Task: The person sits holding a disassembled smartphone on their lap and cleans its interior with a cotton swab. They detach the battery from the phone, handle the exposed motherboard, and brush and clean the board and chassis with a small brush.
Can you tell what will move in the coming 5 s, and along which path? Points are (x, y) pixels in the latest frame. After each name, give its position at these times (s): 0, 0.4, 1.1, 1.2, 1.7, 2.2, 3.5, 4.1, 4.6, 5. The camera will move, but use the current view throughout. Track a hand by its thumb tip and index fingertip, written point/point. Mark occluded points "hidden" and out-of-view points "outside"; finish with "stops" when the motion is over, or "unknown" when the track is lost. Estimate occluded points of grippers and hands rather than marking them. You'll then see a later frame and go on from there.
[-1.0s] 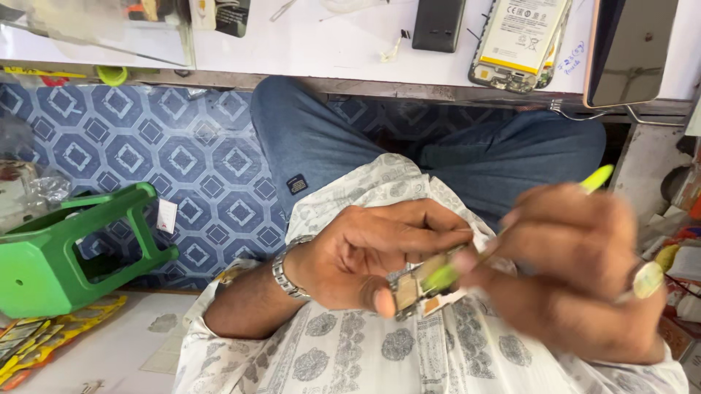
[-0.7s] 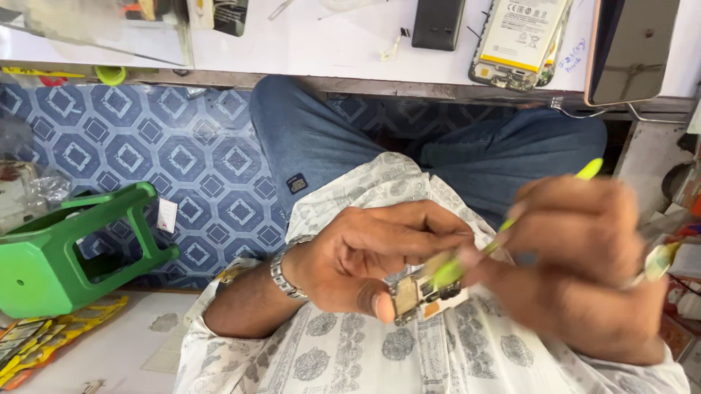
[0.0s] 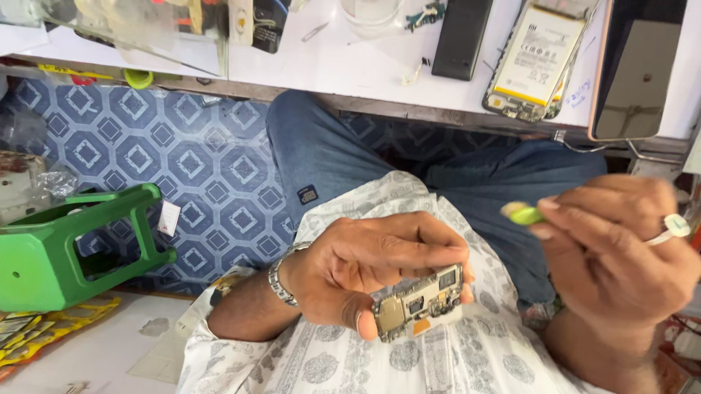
smartphone motherboard: (418, 304) (423, 313) (425, 300) (423, 312) (422, 304) (425, 308) (430, 304) (430, 302) stops
lime green toothbrush: (564, 219) (563, 250) (543, 249) (509, 270) (516, 274) (504, 290) (502, 296) (526, 297) (496, 293) (491, 289)
left hand: (363, 330)/(452, 255) (365, 335)/(458, 260) (371, 346)/(448, 257) (368, 351)/(447, 259) (375, 352)/(438, 255) (378, 362)/(441, 256) (389, 361)/(443, 257) (386, 364)/(440, 251) (396, 367)/(453, 258) (390, 361)/(449, 253)
right hand: (534, 215)/(553, 209) (538, 231)/(550, 223) (516, 259)/(532, 255) (516, 299)/(493, 290) (479, 282)/(506, 277) (472, 315)/(499, 305) (467, 320)/(486, 300) (503, 306)/(510, 287) (488, 277)/(491, 269) (467, 319)/(489, 300)

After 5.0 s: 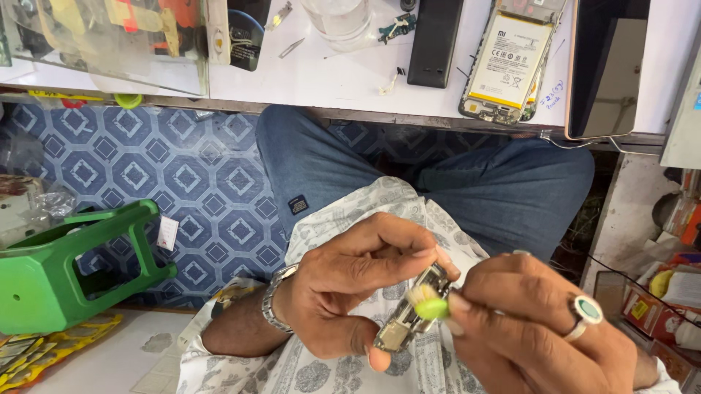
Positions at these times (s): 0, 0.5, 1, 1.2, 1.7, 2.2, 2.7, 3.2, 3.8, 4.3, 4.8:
smartphone motherboard: (413, 310) (402, 305) (392, 303) (411, 288) (423, 274) (438, 277) (419, 274) (408, 314) (363, 306) (381, 327) (384, 326)
lime green toothbrush: (471, 293) (554, 263) (524, 278) (512, 288) (474, 287) (504, 260) (491, 255) (501, 260) (456, 281) (474, 283) (471, 292)
left hand: (371, 371)/(424, 261) (353, 365)/(410, 246) (341, 355)/(402, 228) (342, 356)/(395, 219) (396, 355)/(355, 245) (374, 355)/(363, 205) (393, 349)/(412, 244) (376, 387)/(422, 264) (339, 387)/(389, 247) outside/(407, 274) outside/(404, 271)
right hand: (450, 324)/(467, 305) (526, 261)/(553, 245) (480, 283)/(491, 268) (464, 305)/(469, 284) (458, 321)/(450, 289) (499, 294)/(479, 273) (501, 269)/(470, 255) (460, 280)/(458, 282) (465, 268)/(441, 261) (457, 274)/(465, 269) (456, 290)/(461, 281)

